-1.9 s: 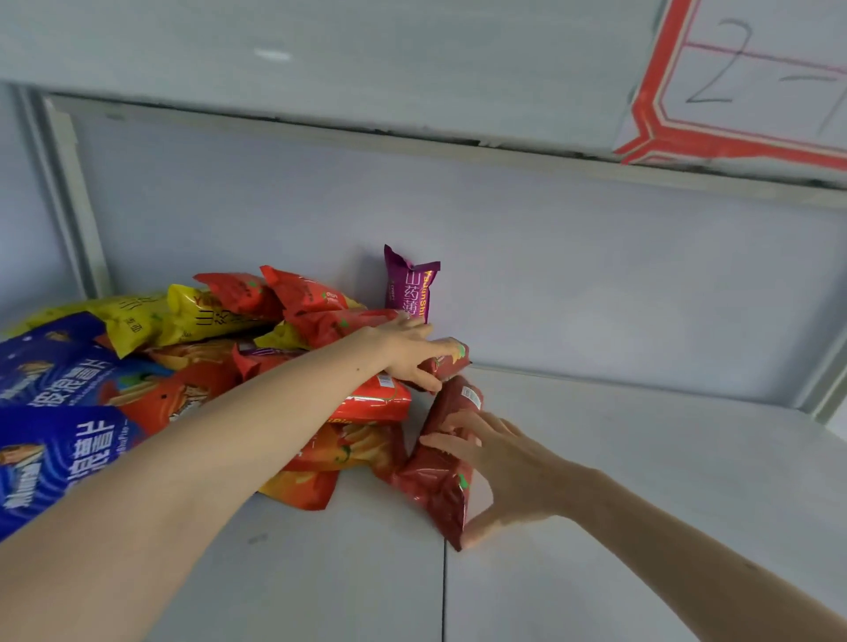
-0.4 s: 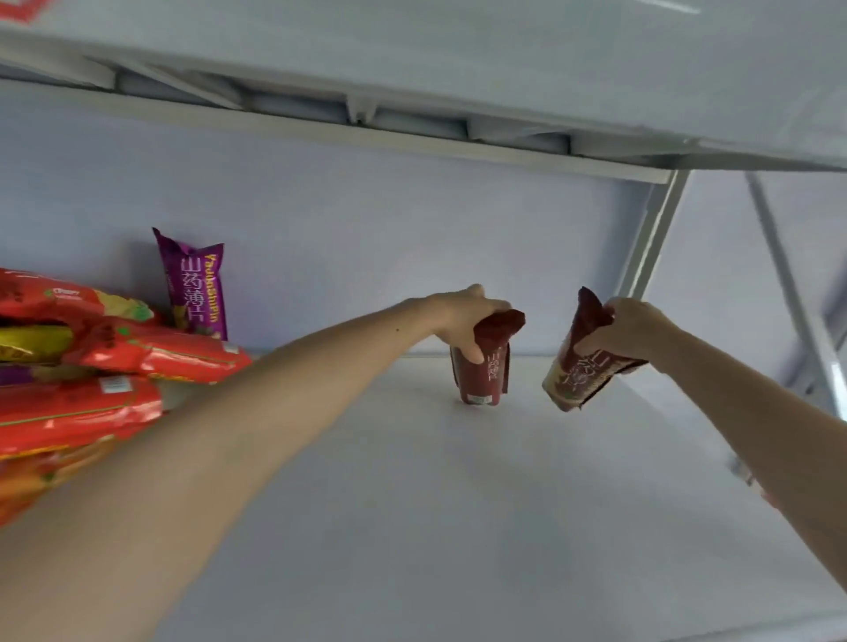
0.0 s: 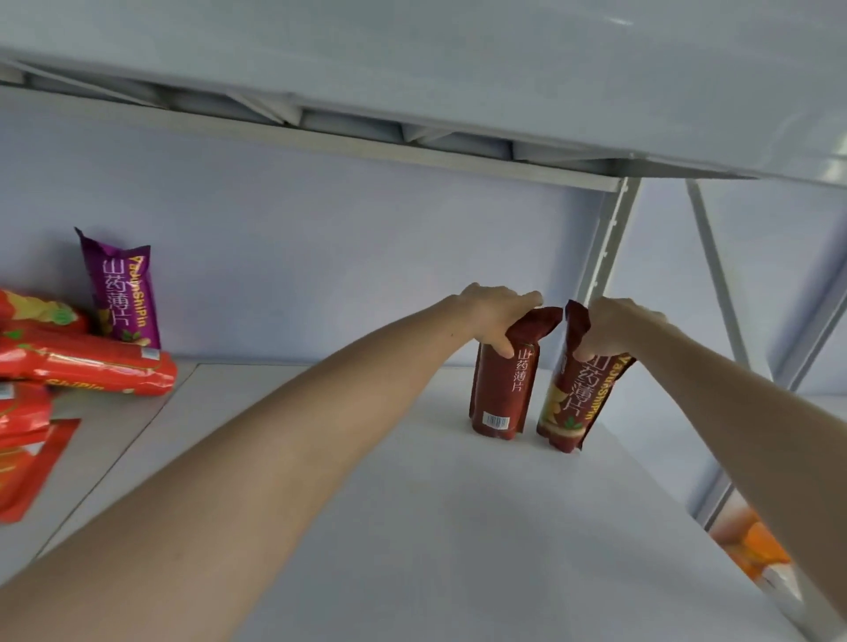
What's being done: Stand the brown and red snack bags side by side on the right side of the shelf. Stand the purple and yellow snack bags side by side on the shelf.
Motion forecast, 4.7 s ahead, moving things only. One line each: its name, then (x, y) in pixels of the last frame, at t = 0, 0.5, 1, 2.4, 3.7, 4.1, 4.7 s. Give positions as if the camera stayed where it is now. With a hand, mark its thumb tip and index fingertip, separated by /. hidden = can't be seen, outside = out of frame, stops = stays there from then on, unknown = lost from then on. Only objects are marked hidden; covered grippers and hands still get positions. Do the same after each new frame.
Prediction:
brown yam chip bag: (582, 381) (586, 382) (571, 337) stops
red yam chip bag: (20, 408) (20, 408) (20, 408) (25, 415) (303, 352) stops
red yam chip bag: (90, 363) (90, 363) (90, 363) (156, 350) (352, 327) (332, 324) (332, 324)
left hand: (509, 352)/(531, 301) (505, 358)/(546, 290) (351, 332)/(364, 279) outside (322, 299)/(306, 290) (314, 297)/(306, 273) (125, 321)/(122, 293)
right hand: (576, 353)/(593, 333) (587, 361)/(598, 318) (429, 296)/(429, 254) (45, 313)/(55, 278) (365, 282)/(376, 281) (368, 289)/(363, 249) (168, 257)/(167, 213)

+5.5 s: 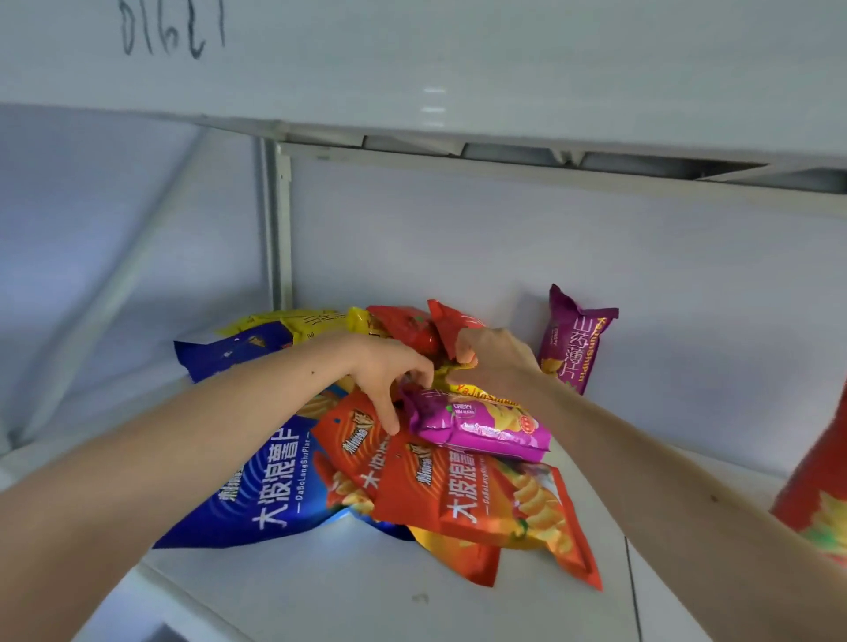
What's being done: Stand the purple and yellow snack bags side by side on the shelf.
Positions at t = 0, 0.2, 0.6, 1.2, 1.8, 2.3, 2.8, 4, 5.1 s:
purple yam chip bag: (479, 424) (474, 423) (506, 412) (648, 429) (839, 507) outside outside hidden outside
purple yam chip bag: (574, 342) (574, 342) (574, 342) (574, 342) (574, 342) (574, 342) (574, 342) (562, 355) (771, 466)
yellow yam chip bag: (466, 388) (456, 384) (517, 365) (674, 410) (696, 418) stops
red yam chip bag: (454, 326) (454, 326) (454, 326) (454, 326) (454, 326) (454, 326) (454, 326) (487, 347) (593, 405)
left hand: (396, 430)/(424, 387) (410, 427)/(431, 383) (480, 378)/(462, 371) (620, 369)/(622, 366) (757, 377)/(747, 384) outside outside (482, 344)/(454, 287) (619, 385)/(645, 366)
right hand: (446, 375)/(458, 358) (437, 368)/(444, 356) (508, 325)/(514, 324) (717, 346)/(724, 358) (784, 340)/(764, 376) outside outside (549, 340)/(576, 302) (751, 394)/(799, 388)

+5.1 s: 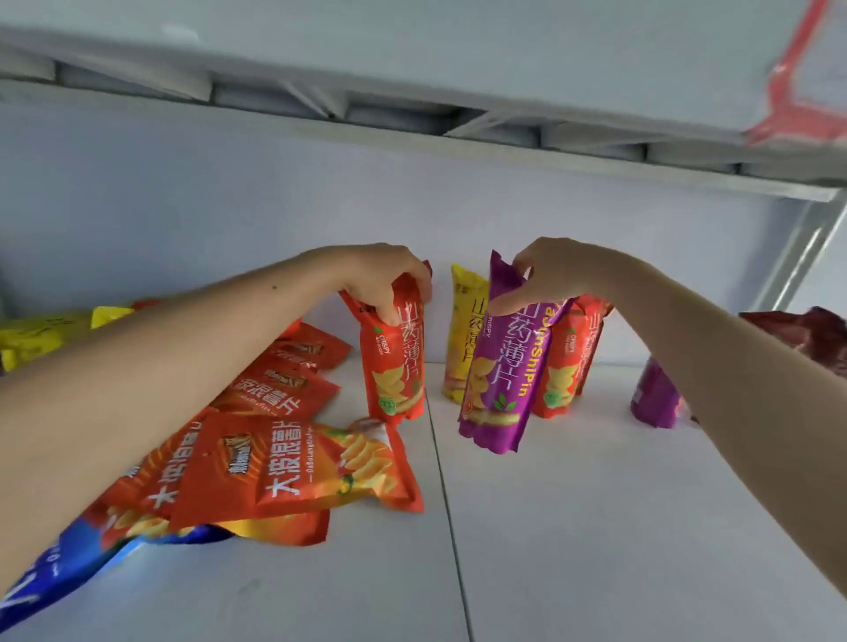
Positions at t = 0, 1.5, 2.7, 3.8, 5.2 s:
purple yam chip bag: (510, 357) hidden hidden (716, 364) (716, 364)
red yam chip bag: (394, 347) (550, 397) stops
red yam chip bag: (195, 314) (195, 314) (264, 296) (349, 325) (607, 436)
yellow yam chip bag: hidden hidden (158, 325) (285, 316) (475, 372)
left hand: (405, 323)/(425, 302) (335, 335)/(356, 297) (147, 341)/(122, 305) (294, 285)/(266, 291) (482, 328)/(471, 276)
right hand: (490, 307)/(520, 296) (419, 251)/(436, 222) (240, 303)/(260, 263) (354, 270)/(369, 248) (582, 350)/(569, 300)

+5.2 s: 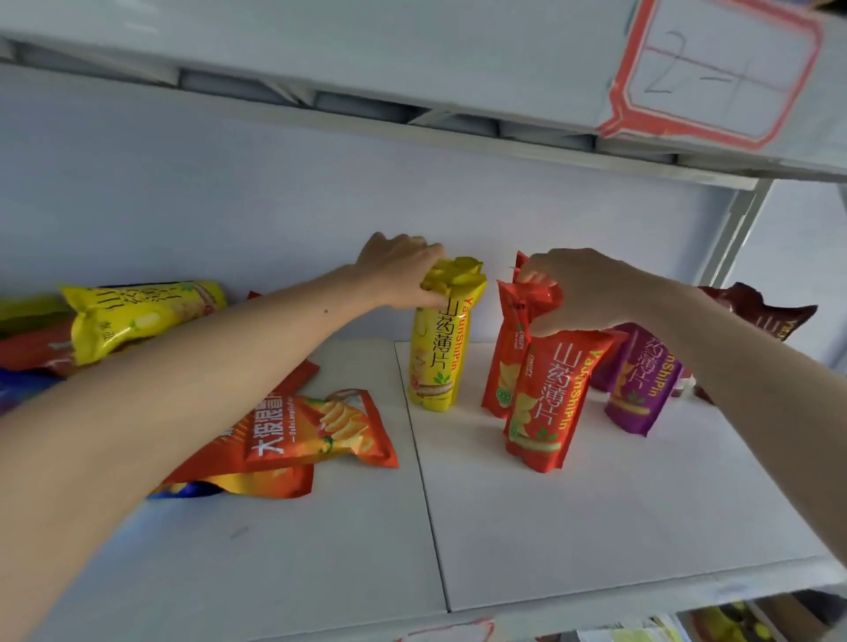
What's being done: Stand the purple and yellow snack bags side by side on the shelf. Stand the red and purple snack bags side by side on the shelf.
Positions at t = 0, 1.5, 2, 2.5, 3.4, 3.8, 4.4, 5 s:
yellow yam chip bag: (143, 315) (116, 317) (150, 281) (292, 268) (460, 373) hidden hidden (463, 363)
yellow yam chip bag: (29, 312) outside outside (147, 239) (381, 413) (449, 409) stops
left hand: (447, 301)/(437, 255) outside outside (138, 248)/(167, 201) (357, 397)/(449, 314) (409, 385)/(491, 311) (259, 376)/(273, 316) (87, 346)/(76, 316)
right hand: (531, 316)/(522, 274) (97, 331)/(60, 270) (142, 289)/(146, 253) (284, 218)/(313, 212) (468, 312)/(495, 303) (539, 266)/(544, 262) (292, 304)/(310, 275) (202, 378)/(241, 352)

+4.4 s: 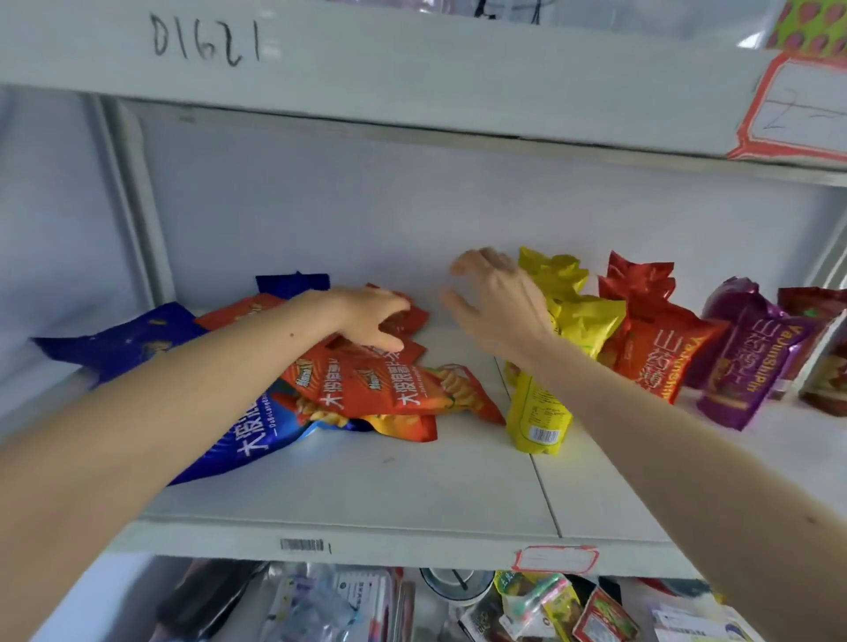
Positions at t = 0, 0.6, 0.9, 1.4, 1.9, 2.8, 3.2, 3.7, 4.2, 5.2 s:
brown yam chip bag: (807, 324) (807, 324) (807, 324) (807, 324) (807, 324) (807, 324) (807, 324) (807, 324) (810, 344) (819, 346)
brown yam chip bag: (831, 371) (831, 371) (831, 371) (831, 371) (831, 371) (831, 371) (831, 371) (831, 371) outside outside
large blue wavy chip bag: (245, 434) (245, 434) (265, 454) (276, 468) (243, 463) hidden hidden hidden hidden hidden
large orange wavy chip bag: (241, 314) (241, 314) (241, 314) (241, 314) (319, 321) hidden hidden hidden hidden hidden
left hand: (405, 343)/(409, 299) (275, 316)/(261, 295) (267, 349)/(250, 333) (261, 340)/(248, 316) (357, 322)/(351, 299) (707, 290)/(667, 253) outside/(807, 264) outside (829, 322)/(831, 282) outside/(804, 299)
right hand: (448, 284)/(458, 263) (352, 346)/(373, 329) (299, 323)/(318, 305) (312, 319)/(337, 302) (390, 343)/(412, 341) (679, 392)/(682, 380) (826, 389)/(832, 390) outside (844, 380)/outside outside

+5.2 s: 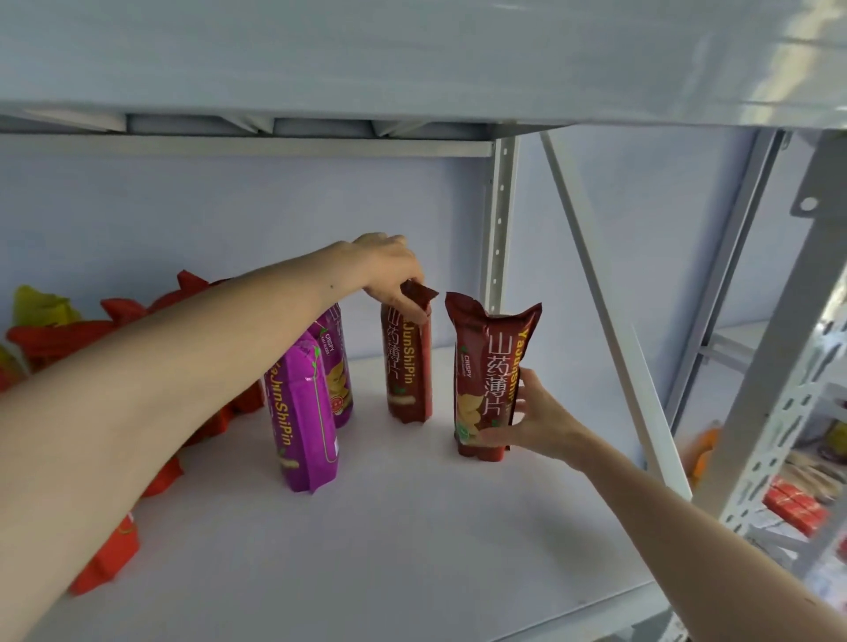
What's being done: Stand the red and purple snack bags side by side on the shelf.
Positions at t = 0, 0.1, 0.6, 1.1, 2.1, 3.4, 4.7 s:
brown yam chip bag: (408, 355) (408, 355) (434, 356) (442, 348) (455, 345) stops
purple yam chip bag: (335, 368) (335, 368) (335, 368) (335, 368) (335, 368) (315, 334) (355, 332)
purple yam chip bag: (302, 410) (302, 410) (302, 410) (302, 410) (302, 410) (330, 426) (370, 406)
left hand: (427, 321)/(407, 295) (433, 317)/(401, 294) (468, 293)/(444, 286) (486, 267)/(486, 288) (504, 289)/(501, 281) (303, 287)/(309, 280) (379, 271)/(391, 303)
right hand: (472, 435)/(497, 370) (457, 443)/(491, 379) (474, 455)/(505, 392) (465, 448)/(492, 398) (464, 454)/(507, 406) (322, 462)/(342, 403) (328, 476)/(395, 420)

